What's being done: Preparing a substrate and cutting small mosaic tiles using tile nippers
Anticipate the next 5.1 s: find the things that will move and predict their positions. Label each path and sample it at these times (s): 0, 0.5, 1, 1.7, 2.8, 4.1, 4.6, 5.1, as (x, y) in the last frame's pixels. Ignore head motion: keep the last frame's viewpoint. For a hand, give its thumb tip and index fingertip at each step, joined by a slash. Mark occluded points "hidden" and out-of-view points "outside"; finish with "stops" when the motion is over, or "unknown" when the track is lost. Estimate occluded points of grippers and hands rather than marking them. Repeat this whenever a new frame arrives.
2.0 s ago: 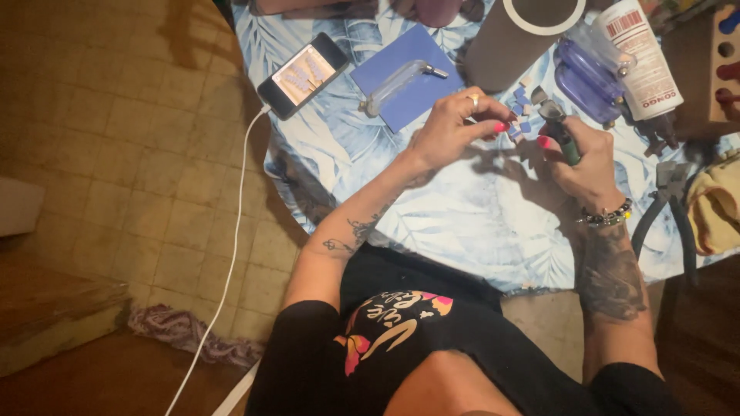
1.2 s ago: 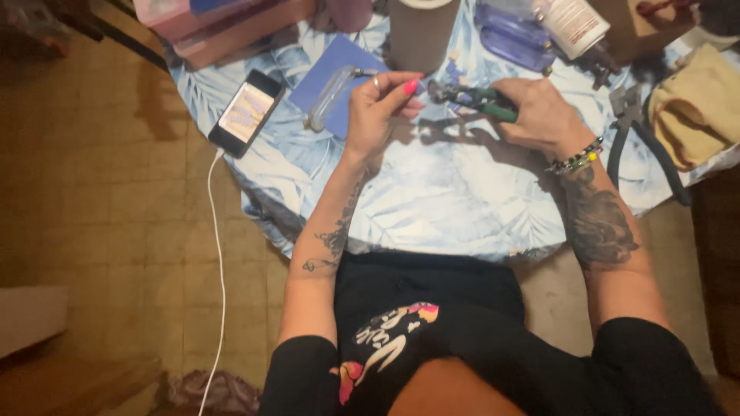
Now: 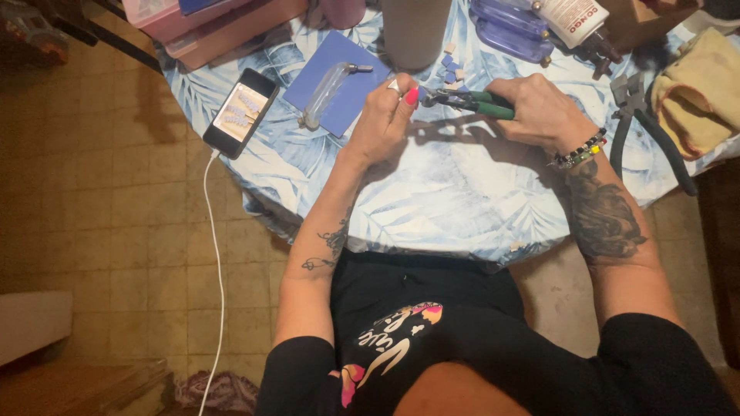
left hand: (412, 88)/(410, 110) (415, 89)/(410, 114) (412, 92)/(407, 111) (408, 91)/(399, 115) (423, 97)/(417, 119) (417, 95)/(410, 113) (412, 91)/(401, 121) (411, 95)/(402, 128)
right hand: (488, 110)/(492, 109) (489, 114)/(484, 92) (486, 116)/(495, 106) (501, 120)/(501, 108) (507, 120)/(510, 111) (495, 117)/(486, 96) (487, 120)/(483, 99) (488, 114)/(494, 107)

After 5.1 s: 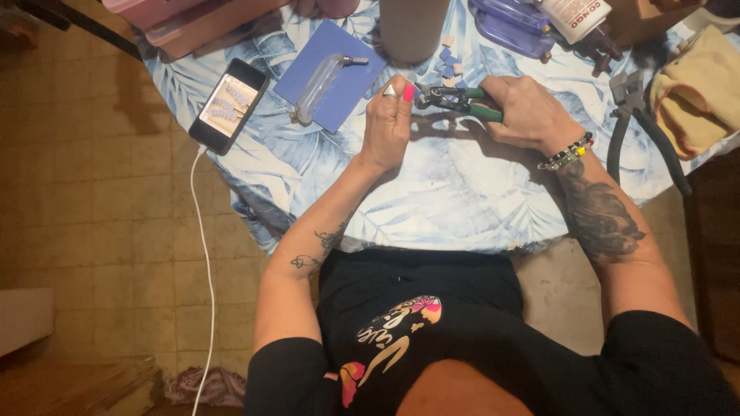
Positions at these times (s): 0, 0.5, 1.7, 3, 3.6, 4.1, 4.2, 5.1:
left hand: (407, 91)/(397, 125) (409, 89)/(397, 117) (411, 92)/(397, 112) (413, 91)/(409, 109) (413, 92)/(401, 116) (411, 92)/(396, 113) (411, 92)/(396, 112) (411, 91)/(407, 110)

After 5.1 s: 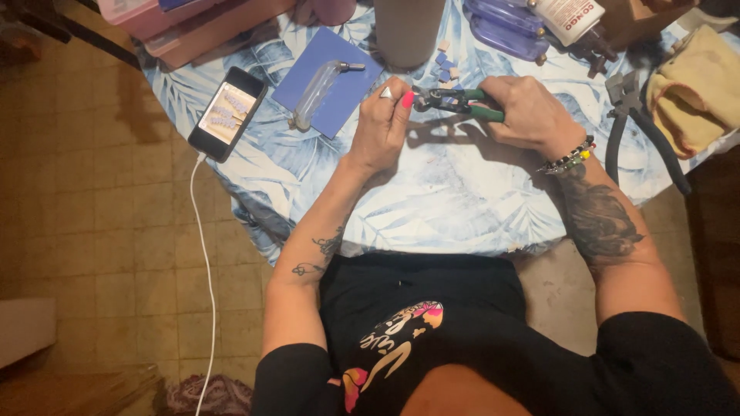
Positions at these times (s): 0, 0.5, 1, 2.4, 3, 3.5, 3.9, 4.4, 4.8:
small blue mosaic tile: (414, 97) (414, 99) (411, 99) (416, 100) (417, 104) (416, 107) (417, 109) (415, 108) (415, 114)
left hand: (408, 94)/(404, 112) (406, 94)/(399, 117) (404, 95)/(395, 115) (410, 96)/(402, 120) (409, 99)/(399, 119) (412, 102)/(393, 121) (411, 103)/(398, 123) (410, 104)/(396, 119) (411, 111)/(398, 122)

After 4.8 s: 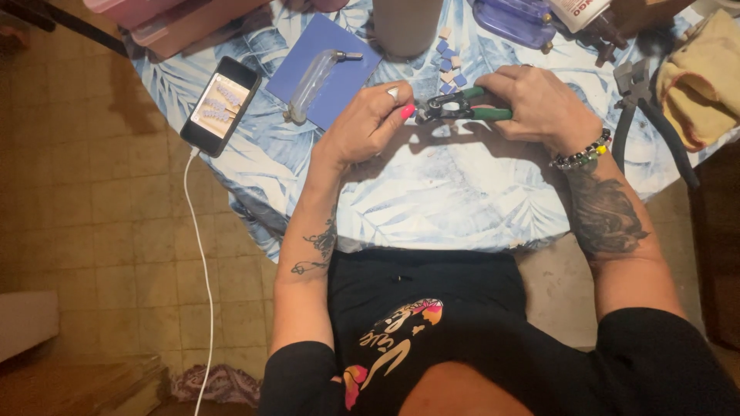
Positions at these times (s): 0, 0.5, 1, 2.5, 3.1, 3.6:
small blue mosaic tile: (415, 110) (416, 93) stops
left hand: (410, 107)/(398, 118) (410, 88)/(403, 108) stops

